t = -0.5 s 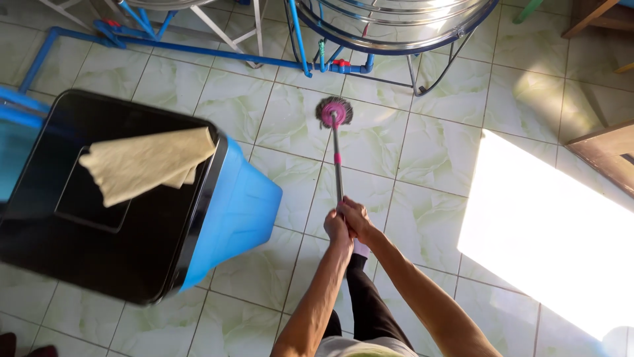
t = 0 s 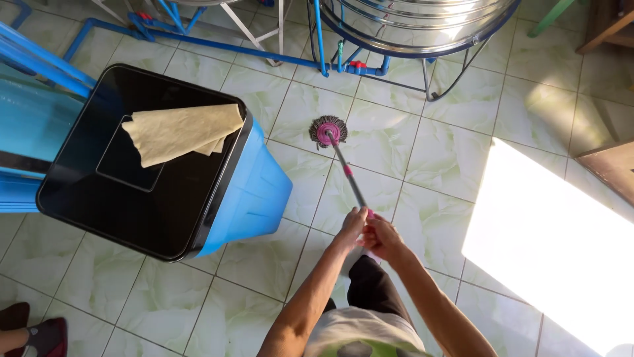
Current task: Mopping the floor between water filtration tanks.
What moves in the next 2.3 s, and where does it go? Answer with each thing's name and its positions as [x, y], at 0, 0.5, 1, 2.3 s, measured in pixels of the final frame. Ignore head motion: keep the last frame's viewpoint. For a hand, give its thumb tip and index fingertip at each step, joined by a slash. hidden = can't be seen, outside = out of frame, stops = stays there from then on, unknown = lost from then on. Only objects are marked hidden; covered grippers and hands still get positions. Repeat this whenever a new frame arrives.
pink spin mop with grey handle: [346, 168] [345, 133] [347, 103] [332, 86]
left hand: [361, 205]/[358, 206] [366, 174]/[365, 178] [368, 145]/[366, 150] [370, 110]/[366, 116]
right hand: [368, 219]/[367, 209] [366, 188]/[370, 175] [372, 153]/[371, 137] [379, 117]/[373, 107]

